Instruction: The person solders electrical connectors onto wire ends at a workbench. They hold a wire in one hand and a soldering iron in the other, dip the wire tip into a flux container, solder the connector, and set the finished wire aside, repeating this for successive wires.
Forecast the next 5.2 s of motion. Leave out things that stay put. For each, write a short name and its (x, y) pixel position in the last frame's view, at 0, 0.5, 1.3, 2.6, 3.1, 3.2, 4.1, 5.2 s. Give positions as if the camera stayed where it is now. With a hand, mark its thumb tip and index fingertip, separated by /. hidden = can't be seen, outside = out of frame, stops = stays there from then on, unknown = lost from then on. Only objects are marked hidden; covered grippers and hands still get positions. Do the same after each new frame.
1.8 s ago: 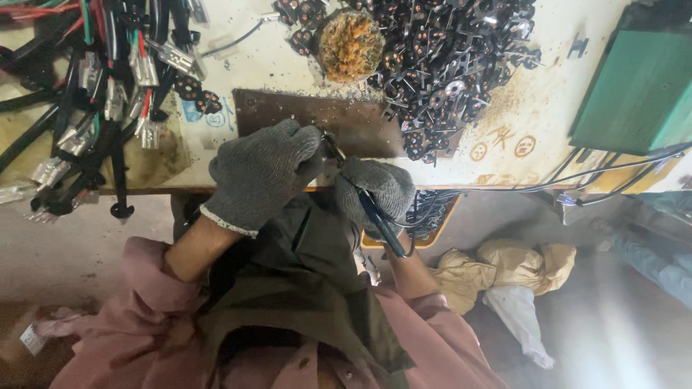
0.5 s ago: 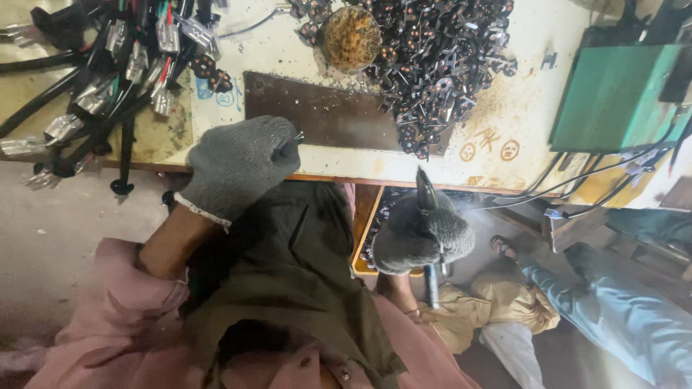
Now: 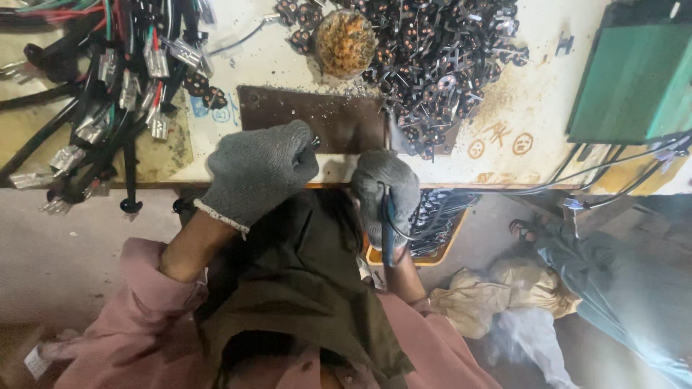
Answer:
blue-handled soldering iron: (387, 200) (350, 175) (372, 196) (374, 197) (389, 181) (388, 180) (364, 180) (367, 207)
black cable with red and green wires: (305, 150) (305, 152) (304, 155) (315, 163) (313, 46) (314, 58) (318, 156) (318, 144)
small round black connector: (316, 142) (310, 139) (301, 134) (313, 141) (315, 141) (316, 140) (322, 139) (322, 140)
left hand: (306, 151)/(297, 152) (320, 150)/(307, 142) (298, 172)/(303, 157) (317, 175)/(318, 168) (305, 53)/(301, 37) (307, 48)/(304, 36) (314, 158)/(314, 147) (307, 142)/(303, 140)
right hand: (356, 170)/(363, 158) (335, 142)/(348, 123) (325, 167)/(340, 158) (339, 170)/(368, 162) (359, 145)/(376, 139) (355, 143)/(366, 136) (340, 154)/(343, 135) (351, 191)/(354, 167)

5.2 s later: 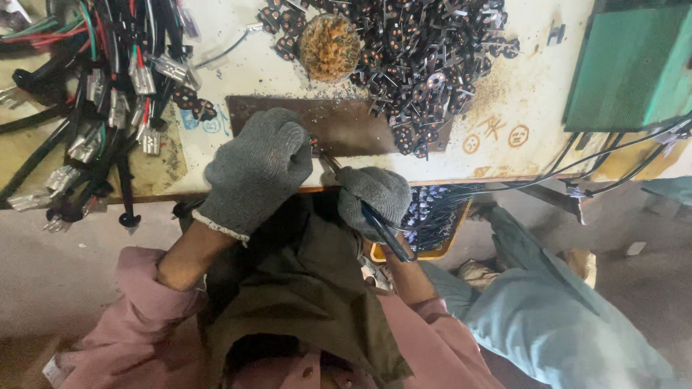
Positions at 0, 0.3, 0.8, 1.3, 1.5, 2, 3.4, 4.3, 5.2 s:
blue-handled soldering iron: (365, 207) (356, 215) (360, 209) (360, 212) (356, 207) (354, 210) (363, 168) (352, 166) (404, 216)
black cable with red and green wires: (311, 148) (311, 146) hidden hidden hidden (310, 146) (270, 143) (266, 145) (283, 146)
small round black connector: (316, 144) (315, 142) (319, 152) (317, 148) (316, 147) (314, 143) (276, 139) (274, 140) (290, 141)
left hand: (300, 146)/(296, 145) (305, 147)/(297, 147) (307, 152)/(301, 148) (306, 153)/(302, 146) (306, 150)/(300, 148) (307, 157)/(300, 147) (270, 141)/(265, 138) (270, 144)/(266, 139) (284, 148)/(279, 143)
right hand: (348, 192)/(350, 168) (334, 198)/(340, 184) (337, 194)/(340, 178) (338, 193)/(339, 182) (336, 200)/(338, 181) (334, 185)/(335, 180) (341, 137)/(350, 116) (346, 152)/(323, 118) (373, 163)/(370, 146)

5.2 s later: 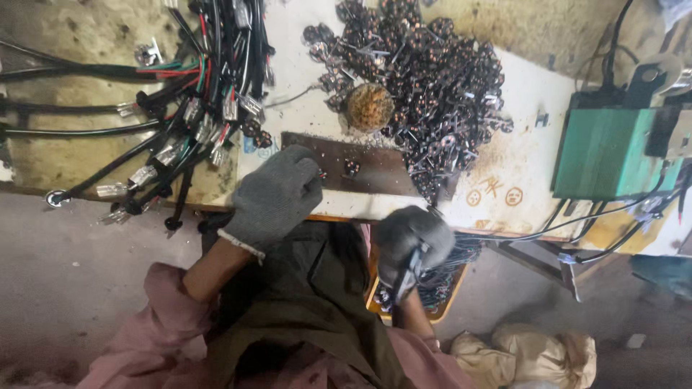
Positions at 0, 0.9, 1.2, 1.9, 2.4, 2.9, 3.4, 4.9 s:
blue-handled soldering iron: (413, 254) (403, 200) (395, 207) (403, 214) (396, 217) (389, 207) (393, 206) (383, 202)
black cable with red and green wires: (317, 178) (393, 96) outside hidden hidden hidden hidden hidden
black cable with red and green wires: hidden hidden hidden (332, 127) (326, 209) (310, 181) (321, 185) (310, 176)
small round black connector: (323, 175) (430, 104) outside hidden hidden hidden hidden hidden
left hand: (313, 182)/(310, 178) (361, 170)/(365, 154) (409, 1)/outside (306, 166)/(308, 133) (331, 212)/(332, 205) (313, 192)/(308, 178) (321, 195)/(318, 177) (314, 180)/(309, 163)
right hand: (389, 204)/(388, 190) (380, 170)/(385, 158) (378, 180)/(385, 163) (389, 193)/(398, 176) (370, 197)/(379, 187) (380, 175)/(383, 165) (384, 174)/(389, 164) (374, 170)/(381, 156)

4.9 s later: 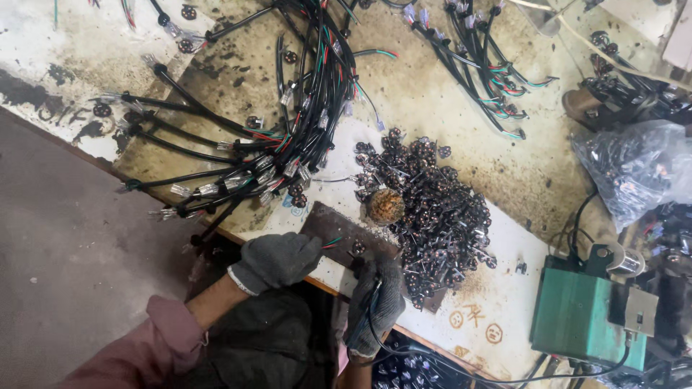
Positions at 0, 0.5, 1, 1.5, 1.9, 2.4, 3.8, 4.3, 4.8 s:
blue-handled soldering iron: (373, 297) (374, 295) (381, 296) (381, 300) (390, 303) (393, 304) (399, 314) (374, 330) (362, 309)
black cable with red and green wires: (320, 247) (320, 248) (328, 258) (329, 260) (329, 261) (327, 260) (327, 257) (311, 250) (313, 272)
left hand: (321, 253)/(324, 236) (321, 255)/(323, 238) (324, 265)/(325, 249) (325, 265)/(325, 251) (323, 268)/(324, 254) (321, 267)/(323, 252) (322, 265)/(322, 250) (309, 261)/(313, 249) (309, 279)/(313, 271)
right hand: (373, 265)/(383, 255) (374, 265)/(382, 255) (379, 268)/(391, 263) (380, 269)/(391, 262) (385, 269)/(396, 263) (389, 273)/(402, 264) (403, 301)/(400, 275) (378, 300)/(378, 292) (326, 283)/(355, 268)

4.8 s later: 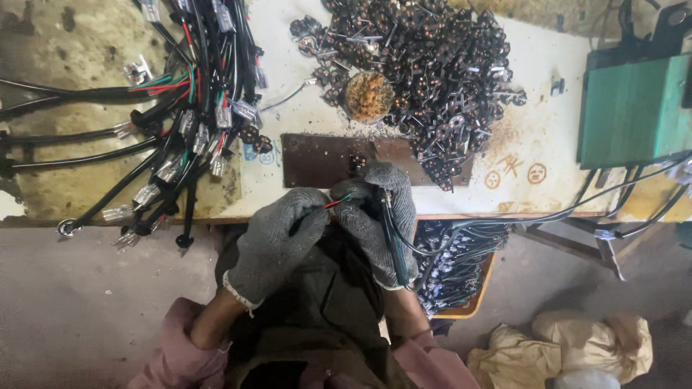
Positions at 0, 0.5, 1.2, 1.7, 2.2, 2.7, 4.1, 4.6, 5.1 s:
blue-handled soldering iron: (389, 221) (390, 229) (367, 235) (392, 226) (400, 229) (400, 218) (389, 240) stops
black cable with red and green wires: (322, 207) (311, 210) (314, 212) (331, 216) (338, 217) (314, 135) (325, 189) (331, 191) (333, 190)
left hand: (321, 216)/(321, 205) (311, 205)/(312, 194) (313, 218)/(313, 207) (327, 224)/(328, 213) (339, 221)/(337, 212) (339, 132)/(330, 128) (335, 185)/(331, 176) (339, 185)/(334, 179) (338, 192)/(333, 180)
right hand: (341, 213)/(364, 182) (340, 216)/(364, 194) (323, 229)/(341, 196) (341, 221)/(363, 196) (351, 220)/(375, 198) (368, 187)/(397, 169) (365, 220)/(365, 209) (377, 223)/(376, 211) (371, 222)/(374, 210)

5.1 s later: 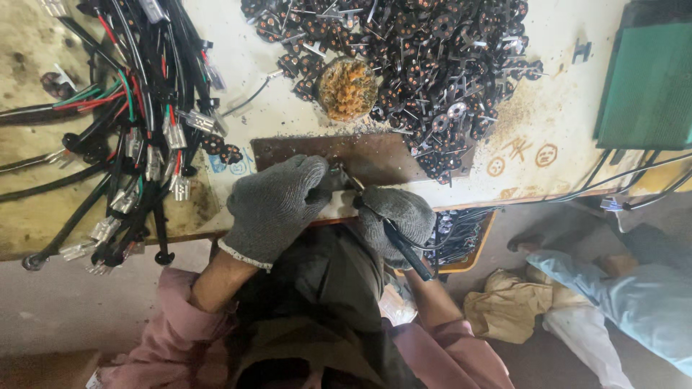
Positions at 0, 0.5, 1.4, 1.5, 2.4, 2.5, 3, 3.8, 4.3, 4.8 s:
blue-handled soldering iron: (387, 225) (382, 223) (383, 230) (386, 230) (384, 221) (383, 221) (419, 253) (361, 203) (390, 212) (386, 218)
black cable with red and green wires: (320, 184) (320, 187) (318, 189) (319, 190) (318, 183) (319, 180) (303, 191) (318, 202) (294, 191) (311, 178)
small round black connector: (336, 171) (336, 171) (336, 171) (336, 171) (336, 171) (336, 171) (318, 181) (314, 176) (311, 172) (307, 156)
left hand: (325, 186)/(319, 173) (327, 186)/(321, 170) (324, 190)/(319, 169) (325, 191)/(320, 169) (328, 178)/(321, 170) (329, 177)/(321, 171) (312, 191)/(307, 186) (333, 204)/(314, 198) (303, 183)/(302, 180) (318, 194)/(321, 174)
right hand: (365, 207)/(367, 194) (363, 209)/(368, 194) (359, 219)/(362, 203) (358, 217)/(361, 203) (361, 208)/(366, 190) (363, 201)/(368, 186) (393, 229)/(396, 220) (351, 186)/(355, 167) (349, 202)/(359, 172) (341, 189)/(352, 177)

